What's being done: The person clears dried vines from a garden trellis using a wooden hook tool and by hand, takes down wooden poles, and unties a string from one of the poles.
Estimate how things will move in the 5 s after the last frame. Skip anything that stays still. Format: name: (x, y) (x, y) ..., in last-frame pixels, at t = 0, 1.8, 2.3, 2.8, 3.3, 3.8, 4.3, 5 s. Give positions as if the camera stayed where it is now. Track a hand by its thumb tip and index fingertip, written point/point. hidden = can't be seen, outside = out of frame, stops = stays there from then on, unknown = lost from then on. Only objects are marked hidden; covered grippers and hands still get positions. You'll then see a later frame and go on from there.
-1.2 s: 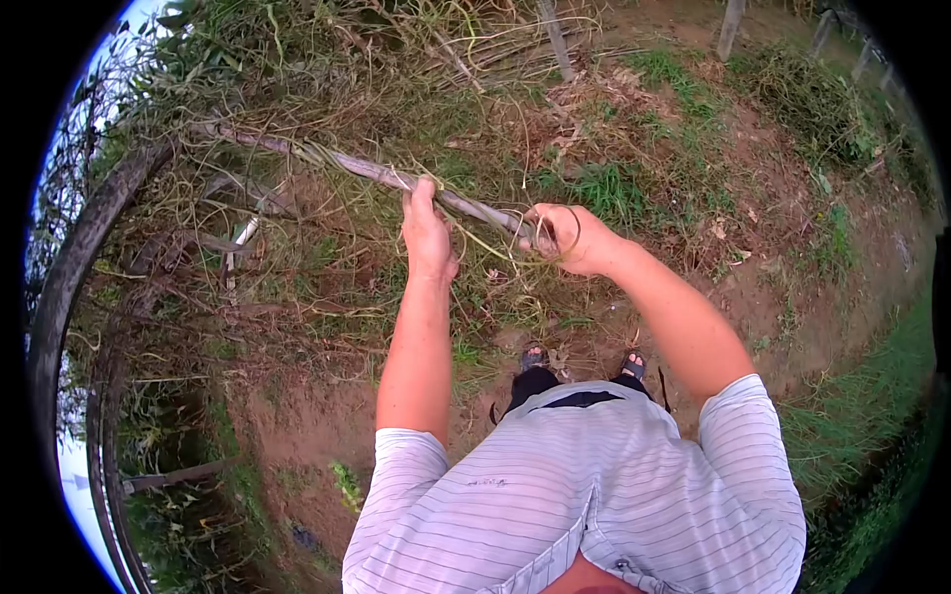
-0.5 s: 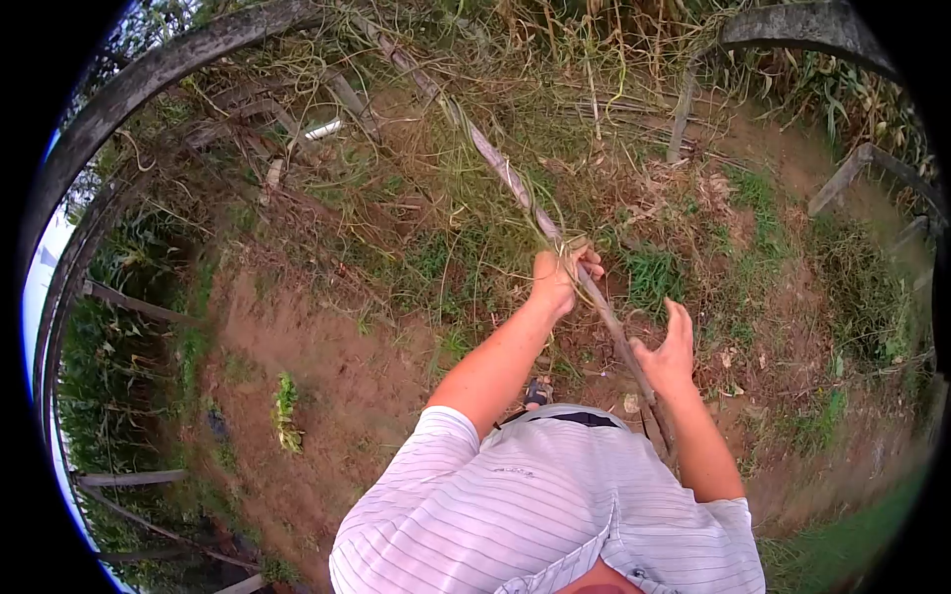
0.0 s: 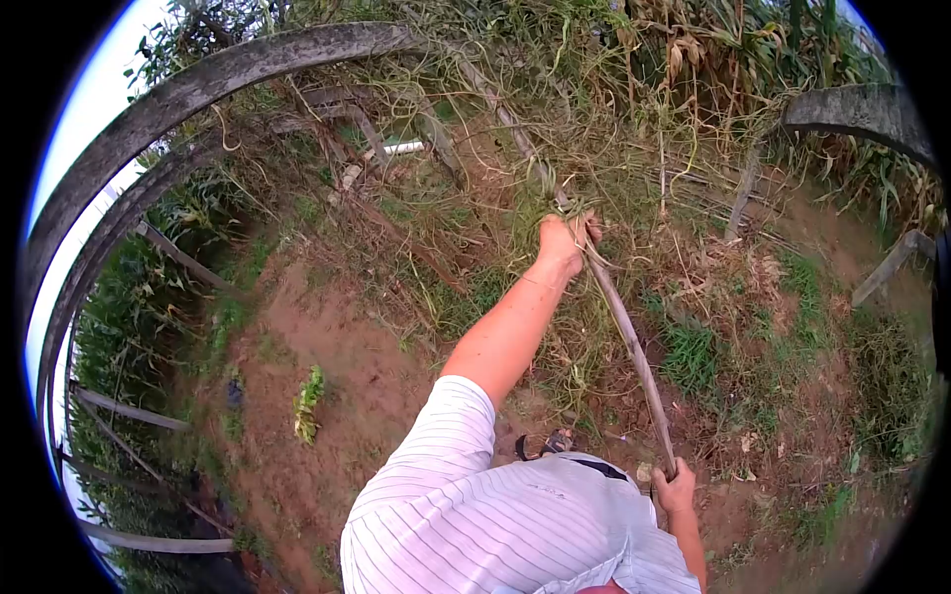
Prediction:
long pale wooden pole: (597, 267) (674, 427) (751, 498) (789, 520) (745, 554) (758, 515) (817, 431) (907, 195)
left hand: (589, 206)/(589, 214) (560, 174)/(565, 177) (582, 246)/(577, 252) (588, 398)/(579, 403) (600, 433)/(594, 435) (678, 413)/(670, 413) (713, 385)/(709, 389) (714, 527)/(710, 530)

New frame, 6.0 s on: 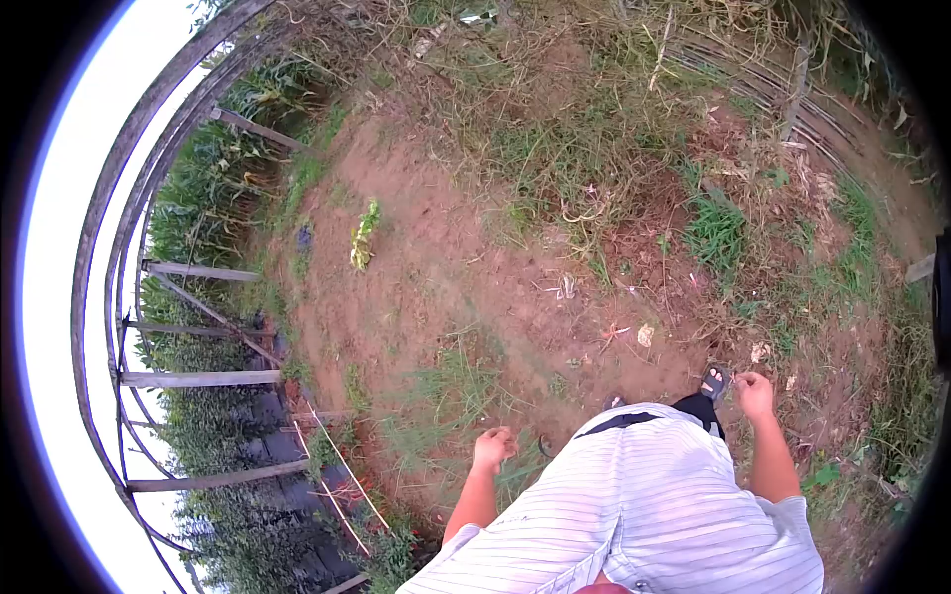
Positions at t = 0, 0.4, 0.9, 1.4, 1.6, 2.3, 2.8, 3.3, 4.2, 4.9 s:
wooden hook tool: hidden hidden hidden (420, 80) (420, 80) (420, 80) (420, 80) (420, 80) (332, 73) (341, 24)
left hand: (506, 430)/(509, 429) (500, 462)/(504, 463) (450, 372)/(454, 371) (437, 351)/(442, 354) (397, 327)/(400, 329) (346, 270)/(349, 274) (369, 154)/(373, 157) (411, 69)/(405, 68) (328, 69)/(333, 68) (337, 10)/(338, 12)
right hand: (741, 378)/(740, 377) (743, 387)/(745, 382) (622, 265)/(627, 268) (457, 185)/(456, 180) (410, 165)/(404, 153) (561, 108)/(574, 108) (546, 127)/(558, 127) (507, 137)/(522, 137) (483, 136)/(486, 138) (444, 141)/(450, 144)

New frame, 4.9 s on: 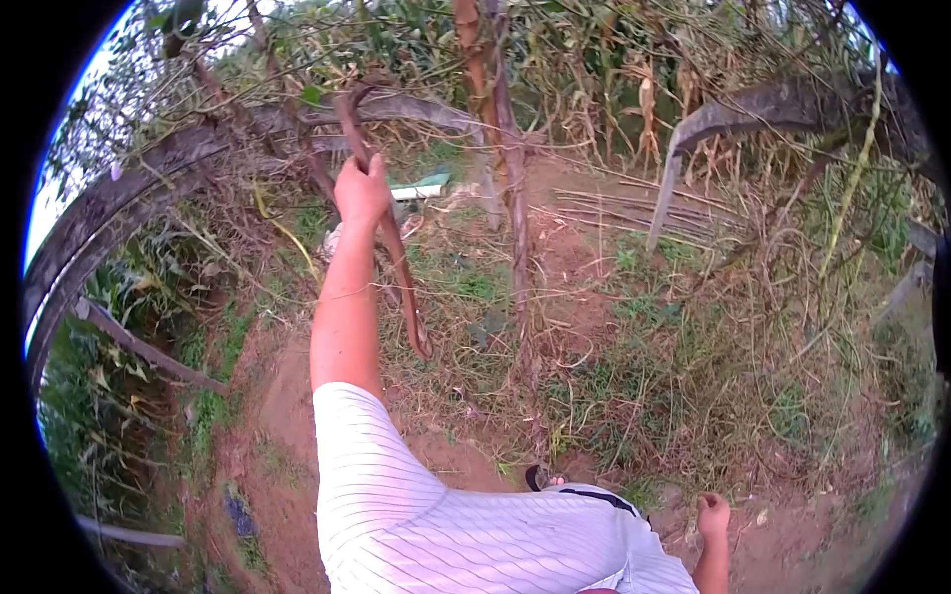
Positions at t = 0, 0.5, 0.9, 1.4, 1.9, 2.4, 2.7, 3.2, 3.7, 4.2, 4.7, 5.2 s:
thin brown wooden pole: hidden hidden hidden hidden (767, 245) (807, 181) (803, 194) (851, 229) (767, 239) (778, 263) (775, 262) (762, 335)
left hand: (379, 156)/(368, 163) (394, 220)/(389, 211) (649, 356)/(647, 346) (696, 324)/(671, 296) (704, 309)/(704, 303) (749, 265)/(748, 260) (765, 271)/(758, 269) (838, 276)/(824, 271) (833, 447)/(823, 416) unknown
right hand: (701, 499)/(704, 497) (719, 468)/(717, 458) (720, 370)/(742, 322) (722, 257)/(722, 242) (712, 249)/(714, 260) (769, 157)/(772, 175) (816, 154)/(815, 149) (910, 155)/(895, 124) (740, 337)/(756, 306) (753, 360)/(757, 333) (744, 360)/(759, 329) (756, 341)/(761, 309)

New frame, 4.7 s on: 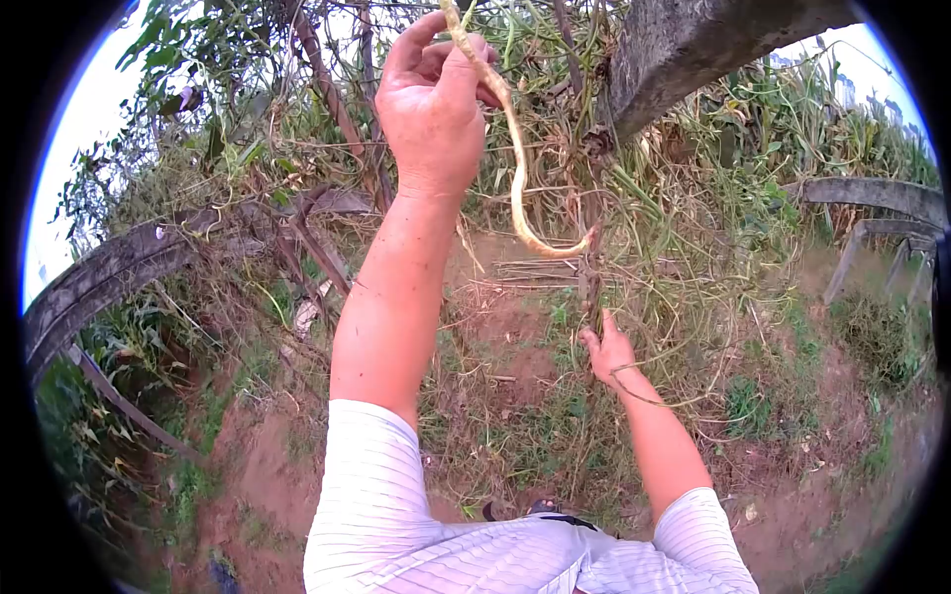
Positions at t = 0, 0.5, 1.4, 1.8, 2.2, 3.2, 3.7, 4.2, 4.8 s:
thin brown wooden pole: (591, 252) (586, 305) (590, 329) (588, 308) (598, 334) (602, 395) (615, 389) (630, 349) (634, 309)
left hand: (475, 42)/(461, 21) (555, 409)/(552, 393) (613, 292)/(602, 311) (582, 212)/(582, 222) (570, 180)/(579, 184) (586, 260)/(584, 276) (619, 295)/(625, 303) (644, 322)/(646, 323) (574, 466)/(594, 448)
right hand: (587, 333)/(597, 306) (579, 310)/(581, 288) (591, 446)/(602, 421) (646, 507)/(650, 501) (638, 489)/(643, 481) (651, 489)/(651, 484) (623, 494)/(629, 491) (621, 418)/(634, 425) (628, 405)/(631, 404)

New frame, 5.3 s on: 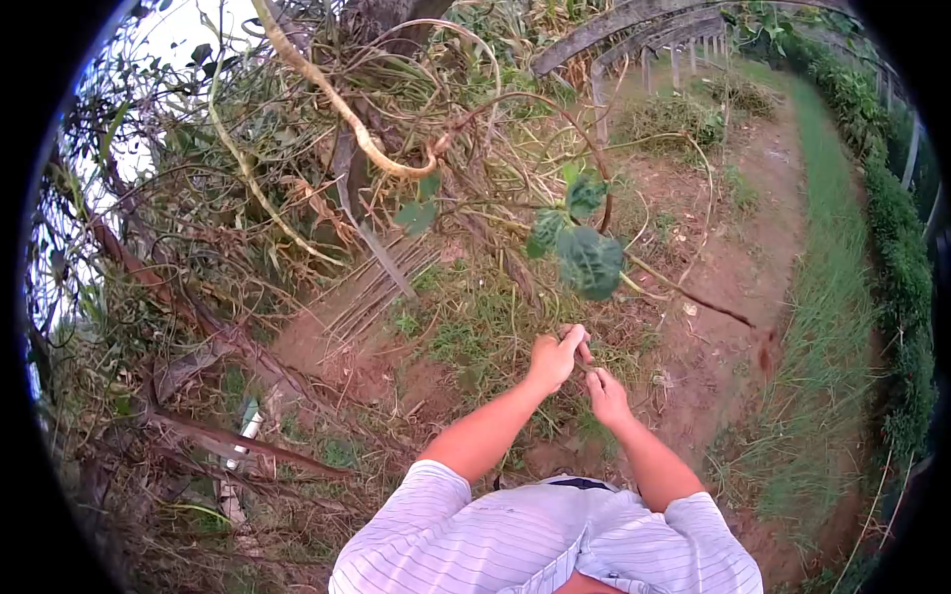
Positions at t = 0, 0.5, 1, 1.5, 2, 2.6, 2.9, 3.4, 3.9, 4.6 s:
thin brown wooden pole: (513, 267) (526, 333) (555, 386) (605, 412) (755, 549) (748, 528) (760, 413) (696, 259) (584, 59) hidden
tangled bunch of bean vines: (468, 163) (468, 163) (431, 183) (461, 190) (398, 178) stops
left hand: (582, 330)/(586, 340) (523, 298)/(527, 309) (409, 198)/(420, 205) (435, 215)/(443, 216) (399, 307)/(416, 308) (549, 452)/(550, 457) (574, 435)/(573, 440) (579, 365)/(581, 370) (627, 420)/(631, 421) (546, 503)/(550, 503)
right hand: (589, 375)/(586, 381) (610, 449)/(617, 452) (708, 551)/(713, 547) (709, 513)/(713, 516) outside (751, 584)/(756, 590) (760, 515)/(762, 524) (770, 390)/(777, 400) (587, 62)/(583, 50) (610, 320)/(608, 321)

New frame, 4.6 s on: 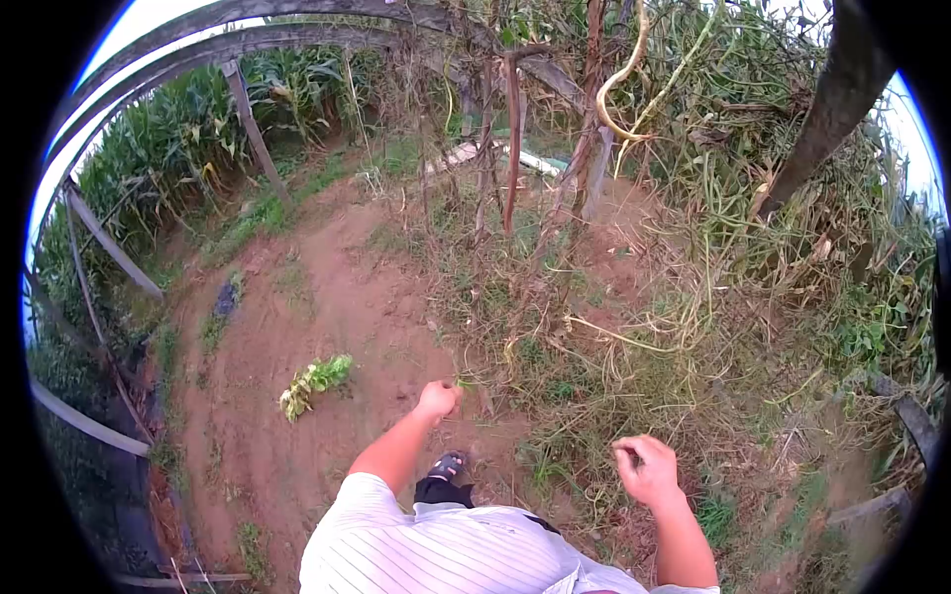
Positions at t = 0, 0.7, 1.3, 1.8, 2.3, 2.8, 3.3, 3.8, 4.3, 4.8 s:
wooden hook tool: (514, 141) (514, 141) (452, 103) (347, 260) (200, 379) (560, 301) (896, 257) (867, 267) (787, 305) (576, 446)
tangled bunch of bean vines: (743, 223) (743, 223) (743, 223) (743, 223) (743, 223) (862, 254) (844, 260) (804, 332) (758, 390) (763, 437)

